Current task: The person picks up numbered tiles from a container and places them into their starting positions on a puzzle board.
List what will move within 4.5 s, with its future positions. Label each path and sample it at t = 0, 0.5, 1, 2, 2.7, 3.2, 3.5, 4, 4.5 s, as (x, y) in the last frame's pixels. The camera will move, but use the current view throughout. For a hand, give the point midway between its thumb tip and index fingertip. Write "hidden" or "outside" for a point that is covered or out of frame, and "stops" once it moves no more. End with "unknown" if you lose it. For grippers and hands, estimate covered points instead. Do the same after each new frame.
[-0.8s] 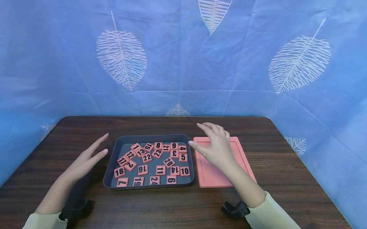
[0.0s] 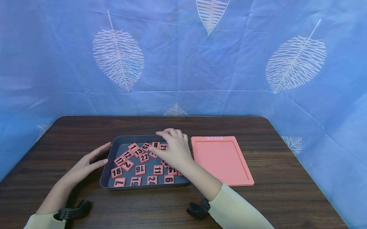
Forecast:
right hand: (157, 140) (144, 144) (137, 147) stops

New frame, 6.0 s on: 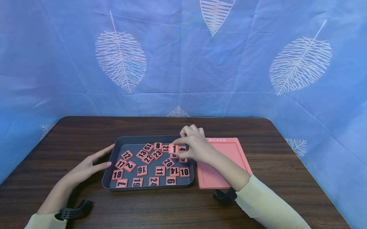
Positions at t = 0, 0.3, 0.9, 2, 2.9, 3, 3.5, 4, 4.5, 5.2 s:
pink number 1 tile: (174, 149) (189, 144) (202, 143) stops
right hand: (179, 150) (193, 146) (207, 144) (208, 145) (201, 140) (198, 141) (171, 151) (142, 163) (133, 166) (131, 168)

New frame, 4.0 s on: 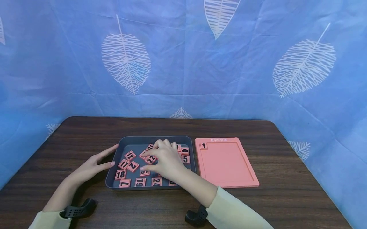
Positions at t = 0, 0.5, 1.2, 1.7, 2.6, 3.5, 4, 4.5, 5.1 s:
pink number 2 tile: (133, 167) (133, 167) (132, 166) (135, 165) (159, 164) (205, 152) (213, 149) (213, 148) (212, 145)
right hand: (146, 163) (136, 165) (134, 168) (139, 167) (163, 164) (210, 153) (217, 150) (217, 148) (215, 145)

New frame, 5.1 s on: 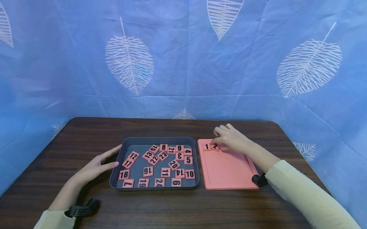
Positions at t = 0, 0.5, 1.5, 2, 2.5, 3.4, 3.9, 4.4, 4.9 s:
right hand: (218, 146) (219, 144) (218, 148) (217, 149) (211, 142) (178, 154) (170, 156) (160, 159) (151, 159)

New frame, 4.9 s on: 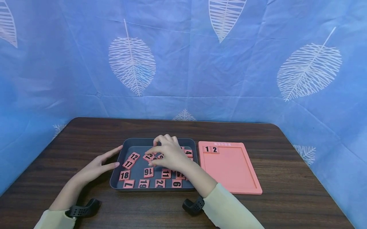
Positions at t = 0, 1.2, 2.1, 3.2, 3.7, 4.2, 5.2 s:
pink number 3 tile: (180, 157) (180, 157) (180, 157) (181, 155) (192, 150) (215, 147) (224, 150)
right hand: (151, 159) (186, 148) (183, 154) (185, 156) (197, 154) (219, 150) (229, 154)

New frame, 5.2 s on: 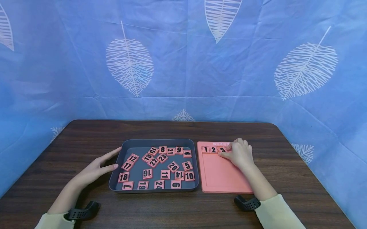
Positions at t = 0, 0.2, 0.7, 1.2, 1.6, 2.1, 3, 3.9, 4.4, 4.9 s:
right hand: (227, 154) (227, 154) (228, 154) (224, 150) (213, 151) (192, 155) (190, 154) (190, 157) (190, 154) (198, 152)

